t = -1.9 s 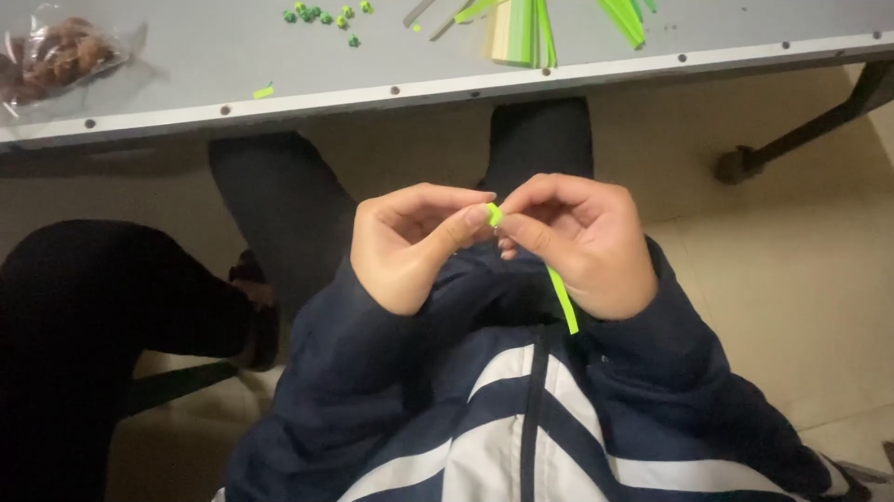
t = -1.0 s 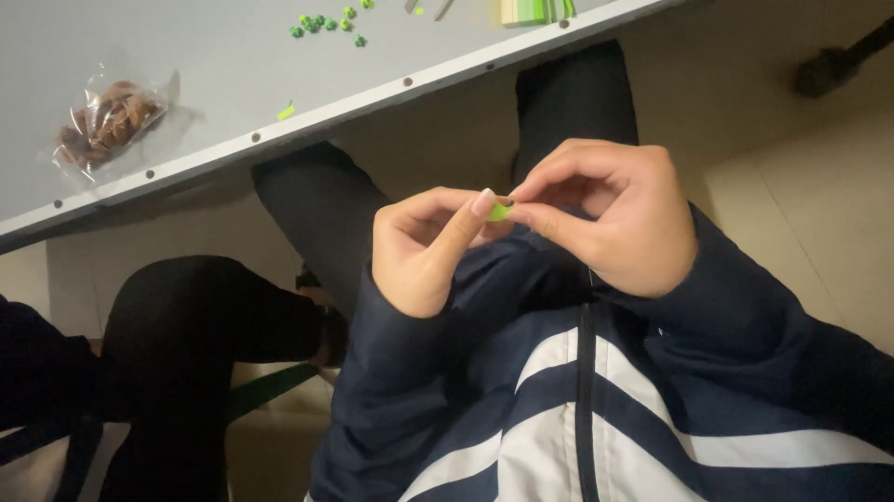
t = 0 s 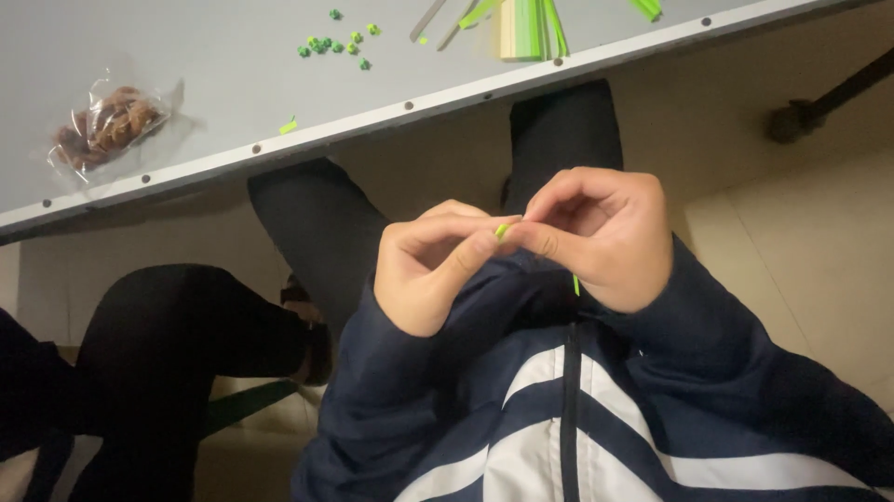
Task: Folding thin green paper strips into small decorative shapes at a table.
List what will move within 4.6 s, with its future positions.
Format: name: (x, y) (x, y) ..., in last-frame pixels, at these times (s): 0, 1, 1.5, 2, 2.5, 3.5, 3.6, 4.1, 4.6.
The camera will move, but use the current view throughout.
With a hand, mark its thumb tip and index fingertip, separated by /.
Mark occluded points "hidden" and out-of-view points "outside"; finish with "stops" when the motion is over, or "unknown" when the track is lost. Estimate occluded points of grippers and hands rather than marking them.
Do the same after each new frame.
left hand: (494, 236)/(511, 233) (498, 240)/(508, 222) (479, 213)/(492, 216) (487, 223)/(493, 209) (492, 235)/(506, 238) (485, 225)/(504, 224) (485, 223)/(502, 221) (482, 217)/(490, 203) (502, 238)/(515, 222)
right hand: (505, 231)/(528, 229) (500, 244)/(521, 243) (506, 225)/(510, 225) (503, 230)/(511, 232) (507, 232)/(522, 232) (499, 241)/(508, 238) (498, 238)/(505, 238) (501, 228)/(508, 231) (509, 226)/(520, 230)

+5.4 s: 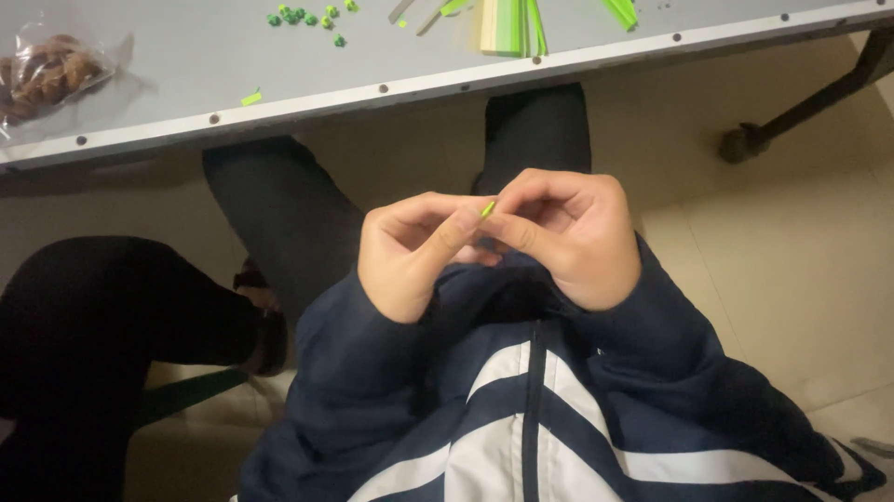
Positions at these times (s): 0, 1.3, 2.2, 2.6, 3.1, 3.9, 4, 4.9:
lime green paper strip folded into a star: (487, 211) (487, 212) (485, 249) (488, 247) (487, 249) (492, 245) (492, 234) (517, 239)
left hand: (476, 212)/(494, 213) (464, 204)/(480, 191) (477, 260)/(467, 256) (475, 253)/(467, 252) (476, 254)/(461, 257) (473, 246)/(485, 234) (475, 232)/(484, 235) (497, 243)/(507, 245)
right hand: (482, 221)/(490, 227) (484, 209)/(488, 199) (473, 257)/(478, 239) (474, 252)/(483, 234) (478, 250)/(481, 235) (485, 253)/(493, 239) (485, 244)/(496, 229) (512, 238)/(516, 227)

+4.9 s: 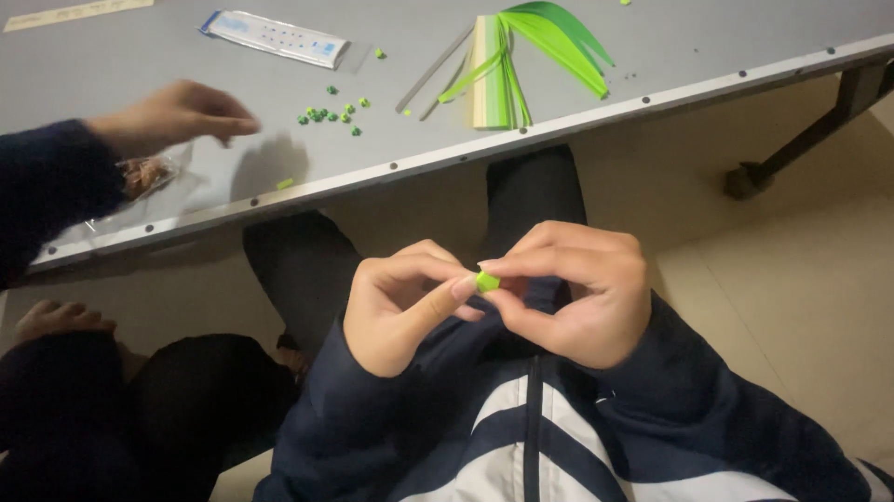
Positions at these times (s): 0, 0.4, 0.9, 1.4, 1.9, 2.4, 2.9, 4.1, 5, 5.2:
lime green paper strip folded into a star: (486, 282) (488, 277) (484, 270) (496, 290) (501, 286) (496, 295) (494, 296) (500, 309) (510, 316) (508, 317)
left hand: (470, 286)/(480, 288) (485, 278)/(484, 287) (483, 275)/(482, 282) (480, 288)/(478, 287) (487, 295)/(486, 290) (478, 295)/(478, 296) (471, 294)/(475, 296) (490, 308)/(480, 311) (495, 321)/(489, 311) (493, 321)/(489, 313)
right hand: (482, 281)/(482, 272) (485, 274)/(482, 266) (487, 272)/(486, 262) (493, 301)/(496, 277) (494, 296)/(502, 270) (493, 305)/(498, 284) (490, 307)/(496, 284) (494, 319)/(495, 295) (496, 340)/(508, 303) (493, 341)/(507, 306)

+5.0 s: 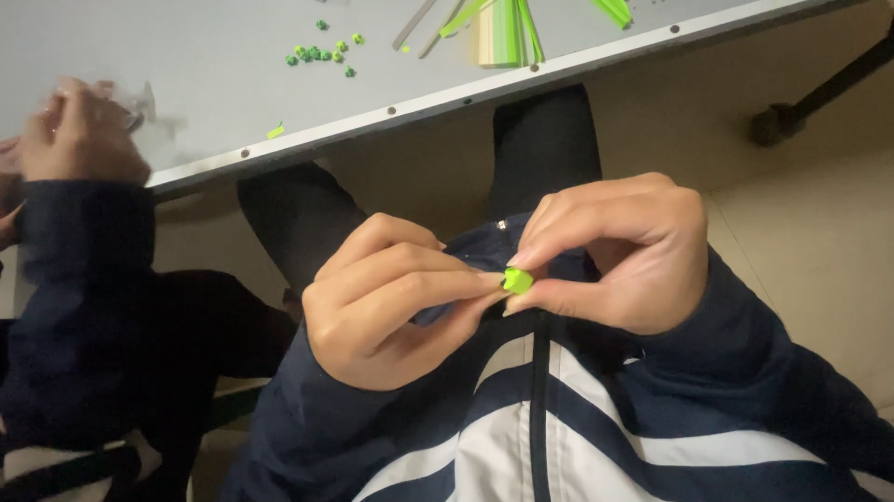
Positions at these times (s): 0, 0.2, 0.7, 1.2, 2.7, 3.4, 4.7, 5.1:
left hand: (499, 286)/(493, 275) (497, 286)/(492, 278) (491, 285)/(488, 287) (500, 279)/(480, 283) (508, 300)/(498, 292) (503, 284)/(491, 286) (506, 284)/(491, 289) (505, 287)/(496, 298)
right hand: (501, 307)/(515, 266) (497, 307)/(513, 269) (495, 314)/(508, 274) (492, 311)/(501, 266) (511, 336)/(513, 283) (499, 320)/(510, 278) (519, 311)/(515, 281) (522, 319)/(515, 285)

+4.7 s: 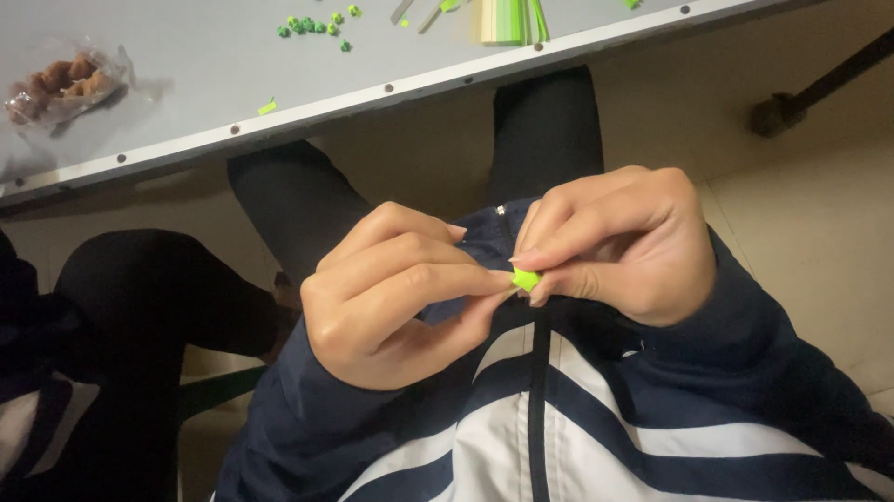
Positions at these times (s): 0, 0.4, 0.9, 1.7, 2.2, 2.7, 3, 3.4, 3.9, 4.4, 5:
lime green paper strip folded into a star: (525, 280) (525, 286) (532, 277) (522, 259) (410, 21) (334, 19) stops
left hand: (514, 273)/(499, 279) (514, 276)/(505, 288) (515, 278)/(508, 278) (508, 273)/(504, 260) (403, 91)/(400, 90) (376, 21)/(375, 17) outside outside outside outside outside
right hand: (527, 302)/(523, 270) (529, 310)/(523, 275) (527, 313)/(522, 263) (516, 292)/(519, 258) (400, 19)/outside outside outside outside outside outside outside

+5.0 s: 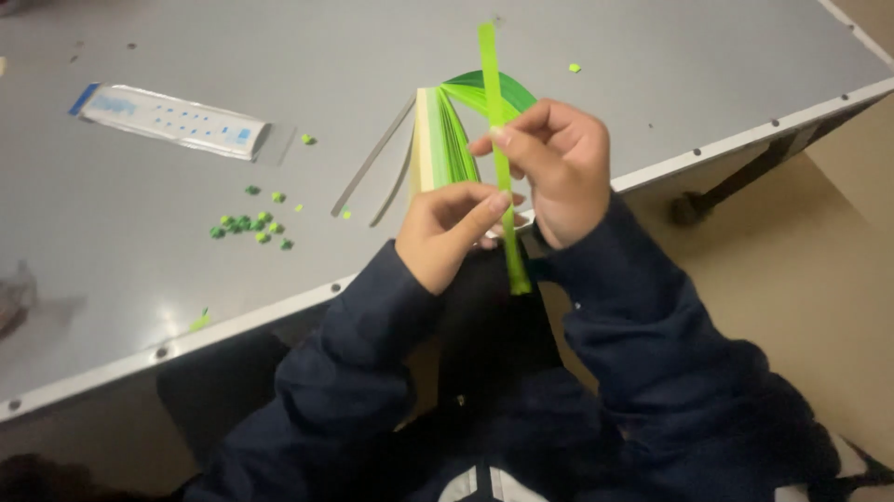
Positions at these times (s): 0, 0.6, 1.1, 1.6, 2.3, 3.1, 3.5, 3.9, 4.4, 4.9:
long lime green paper strip: (501, 160) (489, 356) (428, 404) (381, 409) (458, 378) (510, 406) (520, 419) (524, 417) (527, 388) (527, 398)
left hand: (505, 198)/(517, 211) (454, 359)/(468, 378) (463, 421)/(460, 384) (445, 410)/(451, 386) (475, 441)/(467, 423) (479, 477)/(480, 461) (491, 480)/(487, 466) (488, 465)/(483, 454) (470, 482)/(452, 458) (477, 460)/(485, 447)
right hand: (495, 129)/(510, 147) (563, 355)/(549, 339) (521, 416)/(509, 367) (523, 366)/(506, 357) (491, 425)/(490, 409) (490, 449)/(503, 396) (483, 455)/(490, 435) (483, 443)/(488, 429) (489, 427)/(494, 410) (482, 436)/(488, 417)

